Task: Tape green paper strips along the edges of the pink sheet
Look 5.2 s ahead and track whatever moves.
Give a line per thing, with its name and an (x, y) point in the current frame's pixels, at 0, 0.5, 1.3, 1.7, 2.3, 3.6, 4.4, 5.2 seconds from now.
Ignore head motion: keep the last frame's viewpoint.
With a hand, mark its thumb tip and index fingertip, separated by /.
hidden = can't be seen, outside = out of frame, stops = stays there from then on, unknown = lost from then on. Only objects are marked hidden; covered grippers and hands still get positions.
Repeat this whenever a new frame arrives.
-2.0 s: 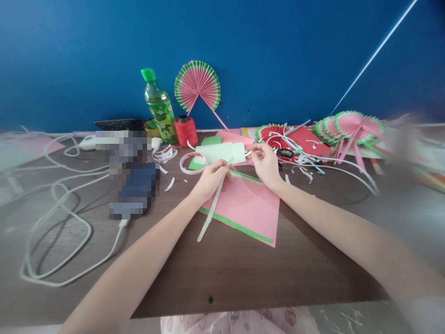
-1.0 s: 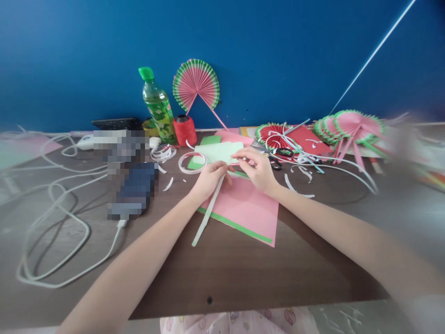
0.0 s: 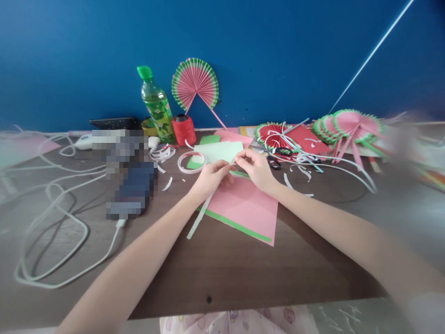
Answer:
pale green paper strip: (208, 201) (210, 196) (242, 149) (239, 144) (230, 162) (239, 152) (233, 149) (233, 149)
left hand: (233, 166)/(234, 172) (235, 167)/(239, 169) (231, 164)/(234, 171) (234, 164)/(238, 169) (230, 168)/(236, 171) (229, 166)/(233, 166) (222, 159)/(226, 147) (220, 161)/(224, 161)
right hand: (236, 158)/(236, 164) (238, 155)/(239, 161) (269, 128)/(267, 135) (233, 163)/(227, 163) (234, 163)/(231, 168) (283, 122)/(282, 126) (250, 150)/(243, 152) (231, 154)/(234, 159)

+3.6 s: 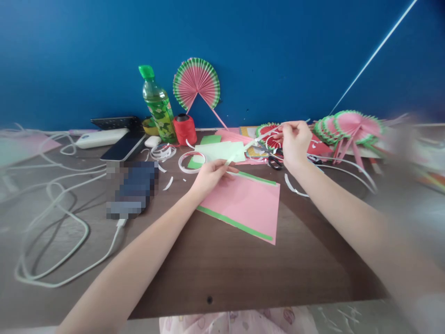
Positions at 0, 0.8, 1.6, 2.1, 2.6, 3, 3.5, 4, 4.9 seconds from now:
left hand: (230, 166)/(234, 167) (223, 159)/(227, 147) (221, 161)/(225, 161) (226, 161)/(226, 165) (225, 161)/(228, 167) (225, 160)/(231, 166) stops
right hand: (284, 122)/(283, 127) (251, 150)/(244, 152) (233, 154)/(235, 159) (230, 160)/(232, 166) stops

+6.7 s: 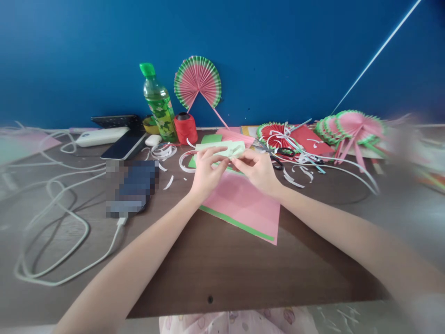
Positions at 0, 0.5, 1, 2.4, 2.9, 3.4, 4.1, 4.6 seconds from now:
right hand: (232, 160)/(230, 166) (233, 159)/(233, 165) (232, 159)/(233, 165) (245, 142)/(245, 151) (236, 148)/(237, 156) (231, 152)/(234, 164) (231, 154)/(233, 165) (230, 156)/(233, 166)

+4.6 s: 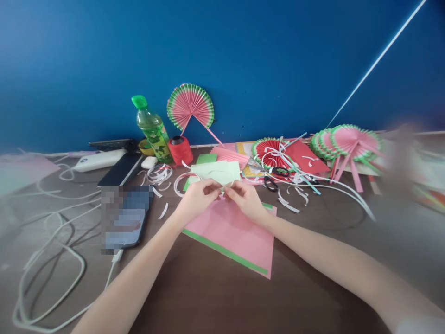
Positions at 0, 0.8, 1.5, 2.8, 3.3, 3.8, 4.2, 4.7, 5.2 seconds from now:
pale green paper strip: (223, 186) (225, 185) (229, 194) (232, 229) (237, 233) stops
left hand: (220, 192)/(223, 192) (221, 190)/(216, 197) (208, 216)/(218, 207) (209, 234)/(211, 241) (210, 237)/(208, 238) (210, 233)/(207, 233) stops
right hand: (224, 188)/(228, 196) (223, 194)/(224, 191) (245, 186)/(241, 185) (257, 236)/(243, 227) (265, 242)/(266, 242) (266, 241)/(269, 245) (265, 238)/(268, 242) stops

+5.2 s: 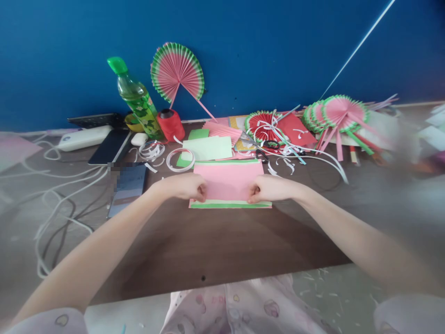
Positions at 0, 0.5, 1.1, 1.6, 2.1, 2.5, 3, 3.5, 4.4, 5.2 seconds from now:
left hand: (203, 201)/(199, 202) (202, 201)/(199, 202) (202, 201)/(199, 200) (198, 200)/(193, 199) (193, 202)/(189, 202) (192, 199)/(190, 201) (222, 224)/(230, 201) (227, 229)/(229, 205) (228, 227)/(230, 204) unknown
right hand: (250, 203)/(254, 203) (250, 203)/(254, 203) (250, 203)/(255, 203) (249, 203)/(256, 202) (252, 202)/(267, 199) (266, 198)/(281, 197) (241, 220)/(229, 203) (245, 222)/(233, 205) stops

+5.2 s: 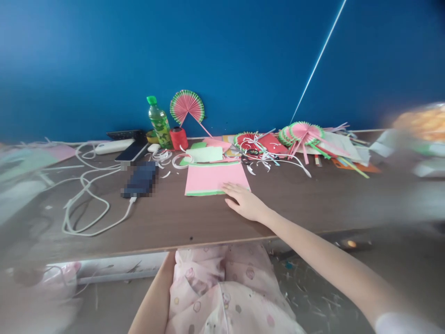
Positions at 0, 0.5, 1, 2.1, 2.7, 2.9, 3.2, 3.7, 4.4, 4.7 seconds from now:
pink paper sheet with green edges: (216, 178) (216, 178) (216, 178) (218, 182) (220, 185) (220, 187) (211, 193) (215, 199) (220, 207) (221, 203)
pale green paper strip: (215, 190) (215, 190) (215, 190) (220, 195) (221, 198) (220, 199) (222, 199) (233, 202) (241, 206) (241, 200)
right hand: (227, 201)/(218, 190) (227, 200)/(219, 188) (227, 199)/(220, 189) (235, 180)/(228, 176) (231, 178)/(228, 168) (234, 178)/(231, 168) (237, 172)/(235, 172) (231, 178)/(230, 170) (232, 175)/(230, 173) (230, 168)/(233, 169)

